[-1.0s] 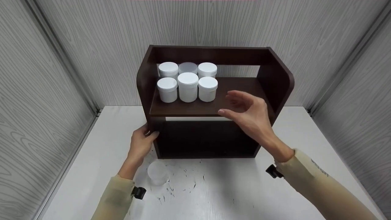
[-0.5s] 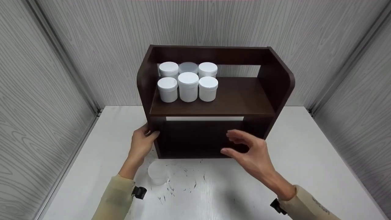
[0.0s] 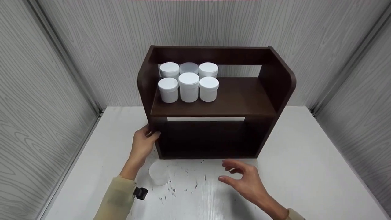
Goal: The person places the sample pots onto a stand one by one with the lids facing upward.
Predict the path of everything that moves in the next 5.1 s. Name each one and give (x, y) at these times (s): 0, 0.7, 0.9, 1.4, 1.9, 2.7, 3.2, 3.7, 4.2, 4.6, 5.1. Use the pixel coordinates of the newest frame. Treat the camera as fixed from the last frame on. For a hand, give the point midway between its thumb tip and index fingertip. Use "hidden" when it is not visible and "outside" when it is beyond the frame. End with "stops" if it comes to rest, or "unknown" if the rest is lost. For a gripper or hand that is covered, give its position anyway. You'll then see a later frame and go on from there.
translucent plastic sample pot: (159, 173) (159, 173) (159, 173) (159, 173) (159, 173) (159, 172) (165, 172) (189, 171) (204, 172) (211, 173) (212, 173)
right hand: (217, 166) (196, 173) (186, 172) (168, 169) (159, 168) (156, 166) (162, 167) (187, 165) (202, 166) (210, 167) (210, 166)

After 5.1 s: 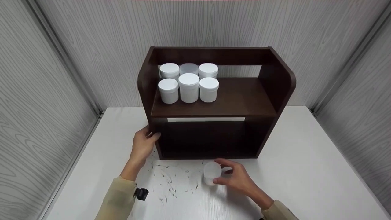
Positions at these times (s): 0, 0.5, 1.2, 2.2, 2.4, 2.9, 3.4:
translucent plastic sample pot: (213, 173) (213, 173) (228, 152) (239, 85) (235, 79) (231, 75) (228, 76)
right hand: (211, 167) (211, 167) (228, 145) (239, 74) (236, 68) (231, 65) (228, 66)

